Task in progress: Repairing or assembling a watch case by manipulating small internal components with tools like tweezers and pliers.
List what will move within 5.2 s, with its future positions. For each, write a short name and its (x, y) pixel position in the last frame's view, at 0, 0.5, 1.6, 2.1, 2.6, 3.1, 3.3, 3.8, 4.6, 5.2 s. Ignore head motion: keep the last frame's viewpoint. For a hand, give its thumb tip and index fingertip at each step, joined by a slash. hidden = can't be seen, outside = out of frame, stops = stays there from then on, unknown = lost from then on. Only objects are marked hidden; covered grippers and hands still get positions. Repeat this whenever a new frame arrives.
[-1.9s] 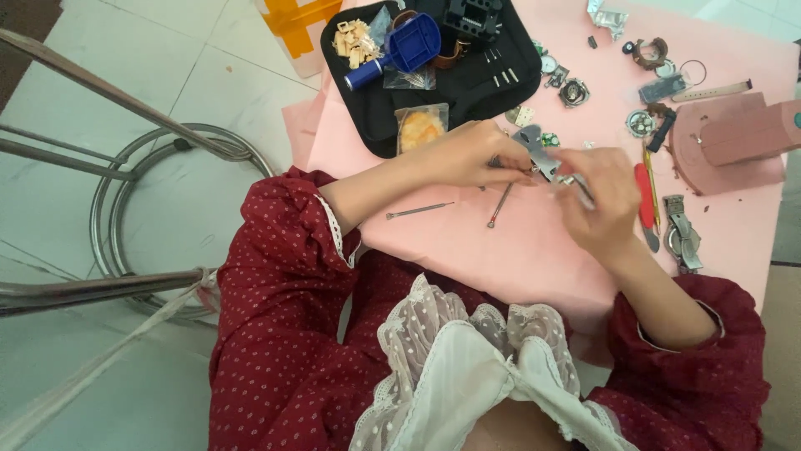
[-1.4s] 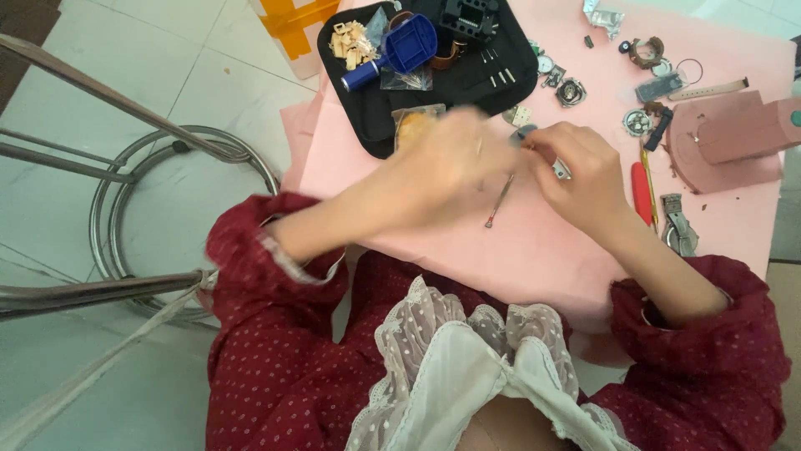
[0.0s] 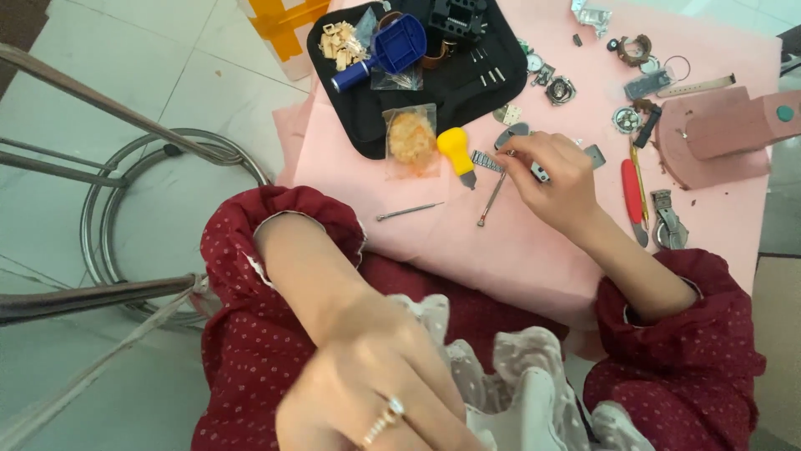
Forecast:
steel watch case wrench: (536, 165) (536, 165) (536, 165) (536, 165) (536, 165) (540, 165) (547, 166) (561, 148) (573, 140) (580, 146)
left hand: (405, 287)/(445, 263) (491, 388)/(596, 359) (542, 147)/(542, 128) (538, 153)/(548, 151) (543, 153)/(501, 146) (537, 162)/(514, 177) (536, 161)/(518, 174) (530, 169)/(527, 179) stops
right hand: (498, 150)/(500, 148) (492, 157)/(496, 154) (520, 155)/(519, 155) (509, 166)/(526, 173) (544, 202)/(566, 186) (551, 183)/(557, 168) (556, 178)/(561, 165) (554, 145)/(556, 136) (582, 142)/(598, 136) (582, 150)/(605, 142)

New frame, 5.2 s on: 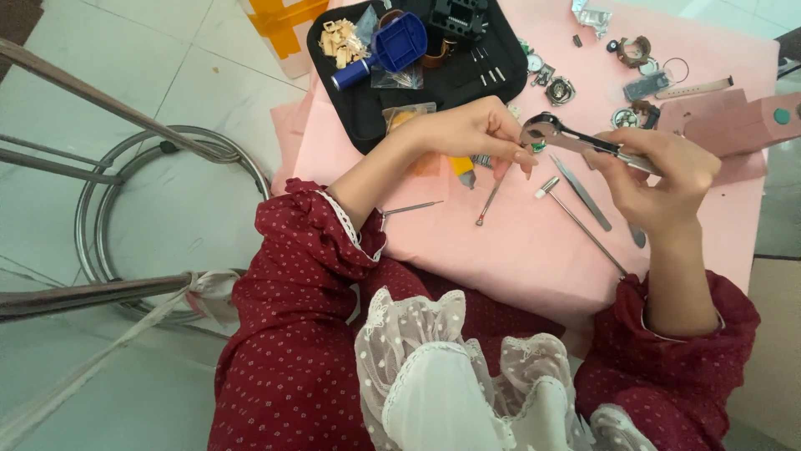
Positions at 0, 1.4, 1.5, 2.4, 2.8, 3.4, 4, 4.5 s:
steel watch case wrench: (584, 142) (591, 137) (584, 140) (579, 145) (587, 143) (586, 146) (593, 141) (601, 143)
left hand: (529, 162)/(526, 175) (532, 163)/(525, 178) (532, 164)/(524, 178) (531, 162)/(524, 177) (533, 165)/(520, 180) stops

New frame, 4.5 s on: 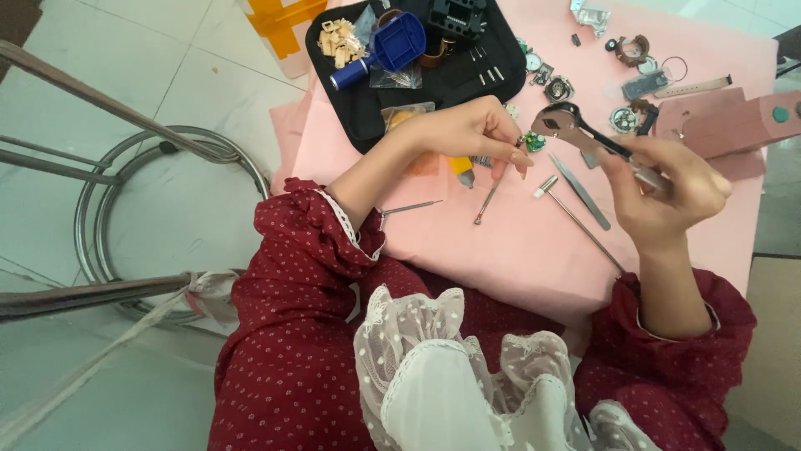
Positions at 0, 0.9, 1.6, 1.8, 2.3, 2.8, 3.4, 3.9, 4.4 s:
steel watch case wrench: (598, 142) (568, 138) (549, 146) (545, 146) (549, 142) (543, 146) (548, 147) (555, 146) (541, 144)
right hand: (598, 147)/(619, 141) (569, 145)/(587, 132) (555, 153)/(570, 143) (549, 153)/(555, 145) (549, 150)/(558, 144) (546, 154)/(554, 147) (552, 150)/(559, 145) (560, 152)/(566, 148) (540, 153)/(550, 145)

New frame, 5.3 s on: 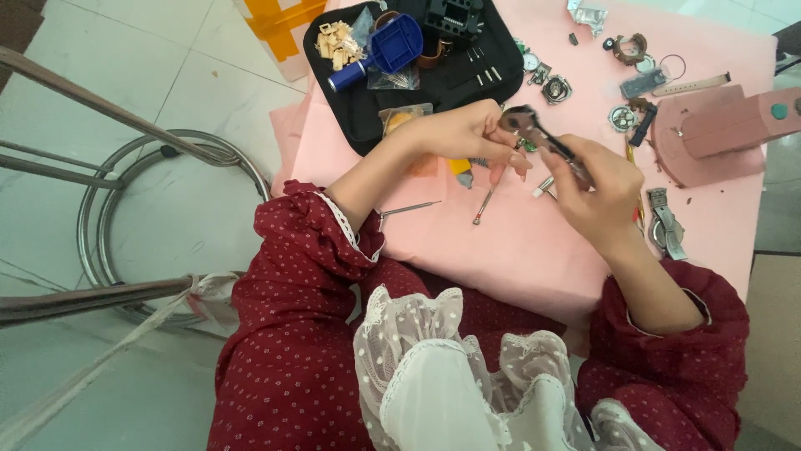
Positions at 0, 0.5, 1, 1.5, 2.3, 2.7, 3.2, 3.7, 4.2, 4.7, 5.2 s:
steel watch case wrench: (547, 143) (544, 143) (547, 133) (530, 138) (535, 143) (537, 142) (536, 142) (533, 141) (537, 146) (544, 146) (548, 142)

